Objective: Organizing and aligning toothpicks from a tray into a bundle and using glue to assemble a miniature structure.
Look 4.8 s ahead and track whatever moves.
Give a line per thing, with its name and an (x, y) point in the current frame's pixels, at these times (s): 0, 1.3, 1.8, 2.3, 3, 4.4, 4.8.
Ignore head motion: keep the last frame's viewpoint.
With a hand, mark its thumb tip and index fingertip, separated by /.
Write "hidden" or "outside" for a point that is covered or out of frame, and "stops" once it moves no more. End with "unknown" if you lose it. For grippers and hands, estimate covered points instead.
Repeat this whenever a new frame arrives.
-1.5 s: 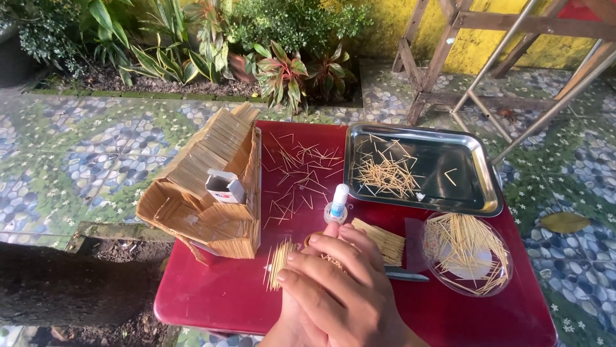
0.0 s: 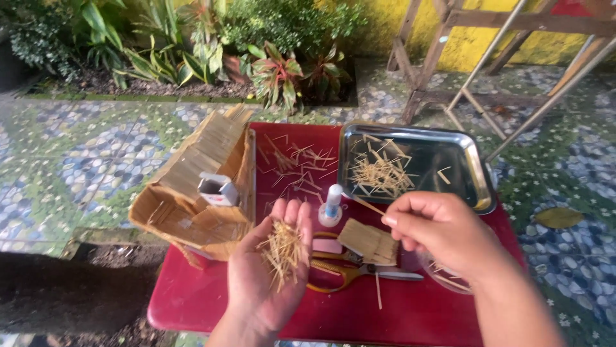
bunch of toothpicks: (282, 251) (288, 256) (301, 260) (305, 265) (313, 269) stops
wooden toothpick: (378, 291) (381, 303) (405, 189) hidden hidden hidden hidden
wooden toothpick: hidden hidden hidden hidden (322, 245) (330, 249) (336, 248)
left hand: (271, 221)/(283, 199) (275, 228)/(290, 208) (287, 232)/(305, 215) (282, 231)/(310, 217) (294, 236)/(322, 220) stops
right hand: (390, 220)/(387, 230) (383, 291)/(399, 296) (405, 192)/(400, 190) (339, 269)/(331, 260) (328, 255)/(327, 249) (335, 257)/(324, 246) (344, 234)/(341, 242)

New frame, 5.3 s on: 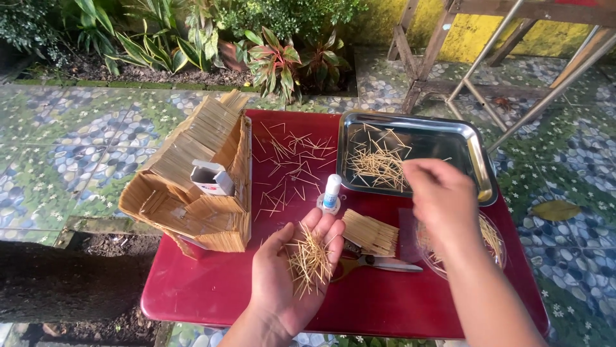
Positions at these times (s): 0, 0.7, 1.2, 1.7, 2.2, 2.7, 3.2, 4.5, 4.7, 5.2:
bunch of toothpicks: (309, 259) (308, 259) (301, 254) (294, 253) (292, 251) (300, 255) stops
left hand: (292, 227)/(322, 211) (290, 226)/(319, 209) (284, 222)/(307, 205) (275, 222)/(297, 202) (272, 222)/(296, 201) (281, 223)/(306, 205) stops
right hand: (400, 176)/(399, 170) (340, 251)/(335, 253) (322, 279)/(337, 284) (315, 267)/(330, 277) (354, 251)/(350, 256) (400, 198)/(395, 200) (334, 238)/(335, 252) (340, 238)/(350, 251) (343, 236)/(343, 244) (346, 226)/(347, 235)

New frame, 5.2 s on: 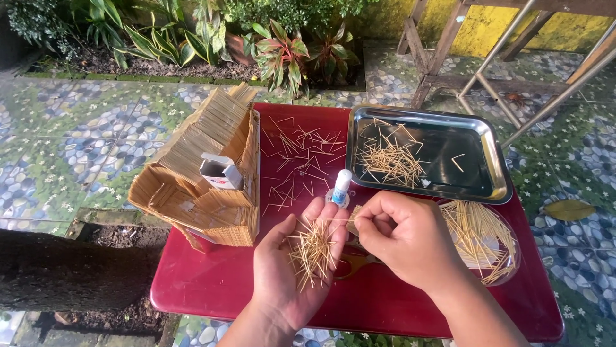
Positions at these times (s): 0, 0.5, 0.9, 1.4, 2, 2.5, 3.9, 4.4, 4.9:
bunch of toothpicks: (313, 252) (312, 252) (310, 251) (314, 253) (325, 261) (317, 258) (326, 265) stops
straight toothpick: (337, 220) (349, 208) hidden hidden hidden hidden hidden hidden hidden
left hand: (296, 218)/(321, 202) (297, 218)/(323, 202) (294, 218)/(321, 202) (299, 220)/(327, 205) (312, 226)/(340, 214) (305, 224)/(334, 209) (316, 227)/(343, 218) stops
right hand: (358, 222)/(359, 232) (368, 211)/(369, 223) (487, 211)/(481, 220) (374, 240)/(366, 238) (351, 237)/(342, 242) (402, 189)/(395, 187) (341, 250)/(332, 247) (342, 248)/(335, 245) (342, 236)/(332, 233)

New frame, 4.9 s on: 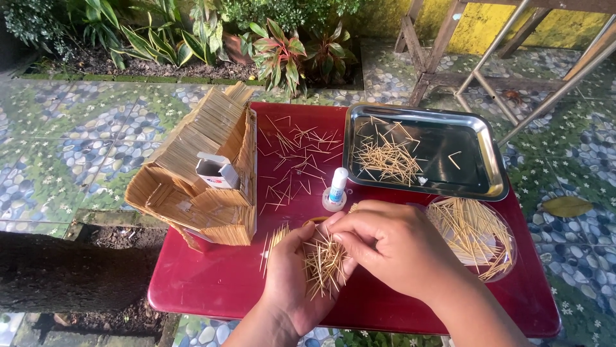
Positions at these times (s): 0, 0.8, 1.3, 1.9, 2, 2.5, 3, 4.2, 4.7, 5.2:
bunch of toothpicks: (323, 262) (324, 263) (324, 262) (327, 264) (327, 265) (316, 256) (311, 252) (304, 249) (300, 247) (296, 241)
left hand: (315, 226)/(338, 216) (314, 227)/(340, 215) (315, 225)/(339, 216) (318, 228)/(340, 222) (319, 228)/(341, 223) (303, 222)/(331, 209) (295, 222)/(320, 204) (292, 220)/(319, 204) (286, 217)/(311, 200) (279, 214)/(305, 196)
right hand: (338, 233)/(329, 231) (344, 244)/(342, 250) (350, 242)/(345, 246) (351, 232)/(334, 233) (351, 233)/(335, 235) (344, 278)/(347, 274) (350, 246)/(353, 255) (425, 162)/(426, 169) (363, 282)/(365, 291) (355, 315)/(362, 316)

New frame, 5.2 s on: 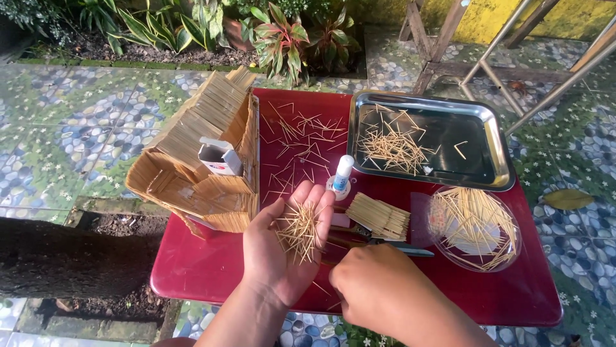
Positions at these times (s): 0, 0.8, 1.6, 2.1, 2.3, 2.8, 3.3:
bunch of toothpicks: (299, 229) (294, 229) (294, 228) (289, 226) stops
straight toothpick: (335, 306) (418, 198) hidden hidden hidden hidden hidden
straight toothpick: (321, 288) (321, 288) (321, 288) (308, 284) (317, 259) (423, 188) (407, 196)
left hand: (282, 202)/(309, 185) (281, 202)/(305, 184) (279, 200)/(303, 181) (274, 199)/(298, 179) stops
right hand: (357, 304)/(364, 305) (416, 203)/(415, 205) (382, 217)/(375, 218) (328, 293)/(333, 299) (333, 296)/(340, 302) (413, 198)/(416, 205) (404, 205)/(400, 208)

